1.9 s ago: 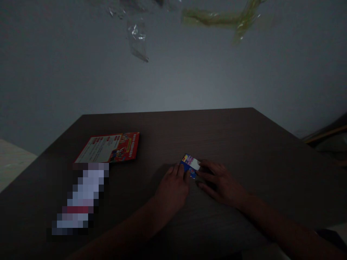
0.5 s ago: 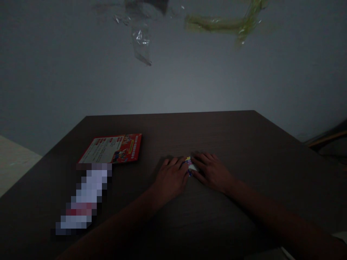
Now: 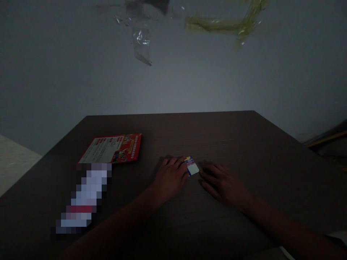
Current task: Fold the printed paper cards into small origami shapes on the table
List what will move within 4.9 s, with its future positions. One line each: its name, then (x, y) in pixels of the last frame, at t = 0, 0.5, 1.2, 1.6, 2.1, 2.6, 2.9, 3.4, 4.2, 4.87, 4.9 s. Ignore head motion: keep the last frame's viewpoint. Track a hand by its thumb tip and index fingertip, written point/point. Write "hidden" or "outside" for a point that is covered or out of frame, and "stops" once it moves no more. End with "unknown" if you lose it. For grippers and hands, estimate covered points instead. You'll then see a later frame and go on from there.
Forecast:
colorful folded paper card: (191, 167) (187, 168) (186, 170) (188, 169) (186, 169) (187, 169) (185, 169) (183, 171) (182, 171) (186, 171) (187, 172)
left hand: (188, 174)/(189, 167) (179, 169)/(186, 164) (179, 168)/(186, 164) (180, 168)/(186, 164) (180, 168)/(185, 164) (179, 169)/(185, 164) (180, 169)/(185, 166) (178, 168)/(181, 164) (177, 166)/(179, 162) (185, 172)/(187, 173) (185, 173)/(188, 173)
right hand: (205, 185)/(199, 175) (195, 169)/(188, 160) (193, 171)/(189, 163) (202, 175)/(195, 168) (192, 174)/(188, 163) (202, 181)/(195, 173) (194, 175)/(188, 164) (190, 186)/(185, 174) (190, 183)/(183, 166) (194, 182)/(186, 172) (194, 183)/(186, 172)

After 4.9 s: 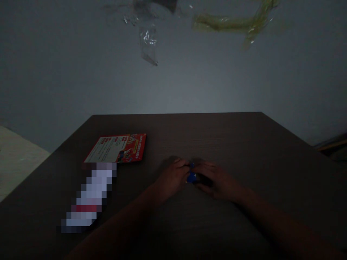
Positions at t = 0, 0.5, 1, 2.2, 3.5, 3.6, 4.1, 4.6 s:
left hand: (190, 174)/(192, 175) (190, 185)/(193, 177) (190, 179)/(191, 178) (183, 171)/(181, 171) (182, 165)/(178, 167) stops
right hand: (199, 185)/(191, 174) (197, 184)/(194, 178) (197, 181)/(193, 176) (198, 171)/(196, 169) (197, 164)/(195, 163) stops

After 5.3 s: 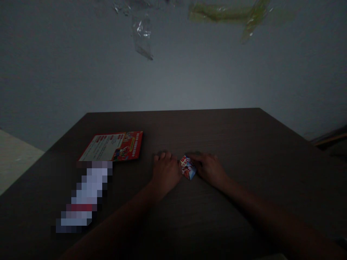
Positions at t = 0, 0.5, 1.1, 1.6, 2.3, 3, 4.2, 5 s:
left hand: (180, 163)/(176, 164) (180, 163)/(175, 164) (180, 163)/(176, 164) (181, 163)/(176, 164) (186, 163)/(176, 165) (187, 163)/(175, 165) (175, 166)/(168, 168) (182, 163)/(187, 157)

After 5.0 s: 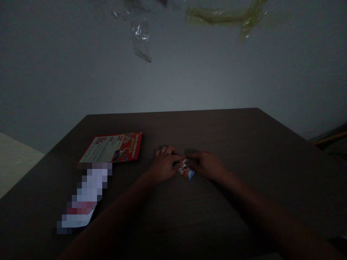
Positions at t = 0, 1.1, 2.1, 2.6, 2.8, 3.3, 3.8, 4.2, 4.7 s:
colorful folded paper card: (185, 168) (188, 168) (189, 168) (188, 167) (188, 166) (188, 165) (189, 161) (189, 161) (192, 163)
left hand: (182, 163)/(186, 157) (181, 163)/(186, 158) (181, 164)/(186, 159) (178, 162)/(186, 158) (179, 162)/(187, 158) (179, 160)/(185, 156) (179, 171)/(190, 157) (183, 164)/(187, 159) (186, 164)/(190, 161)
right hand: (189, 163)/(186, 157) (201, 164)/(195, 157) (201, 165)/(195, 159) (200, 164)/(193, 163) (199, 164)/(193, 162) (198, 163)/(193, 160) (198, 160)/(195, 157) (197, 162)/(194, 158) (195, 164)/(192, 157)

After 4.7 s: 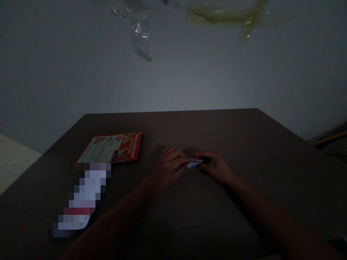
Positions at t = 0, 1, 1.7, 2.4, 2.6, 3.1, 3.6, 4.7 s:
colorful folded paper card: (192, 163) (188, 164) (186, 162) (190, 161) (191, 159) (189, 163) (188, 162) (185, 160)
left hand: (186, 164)/(190, 162) (188, 169)/(191, 163) (188, 164)/(184, 165) (178, 153)/(180, 151) (180, 161)/(184, 153) (182, 171)/(188, 164) (185, 171)/(189, 164) (178, 167)/(177, 167)
right hand: (196, 165)/(192, 158) (195, 162)/(194, 161) (196, 161)/(195, 152) (199, 155)/(198, 155) (200, 154)/(199, 153) (199, 163)/(193, 162) (197, 168)/(194, 166) (196, 167)/(192, 165)

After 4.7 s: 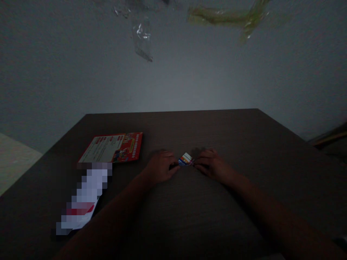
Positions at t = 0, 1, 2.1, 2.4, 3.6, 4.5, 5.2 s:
left hand: (179, 167)/(178, 167) (179, 162)/(177, 163) (181, 162)/(177, 163) (181, 162)/(177, 163) (180, 162)/(189, 156) stops
right hand: (197, 167)/(192, 165) (195, 162)/(196, 164) (193, 160)/(197, 164) (193, 160)/(197, 163) (192, 159)/(197, 164) (191, 160)/(198, 164) (188, 159)/(197, 160)

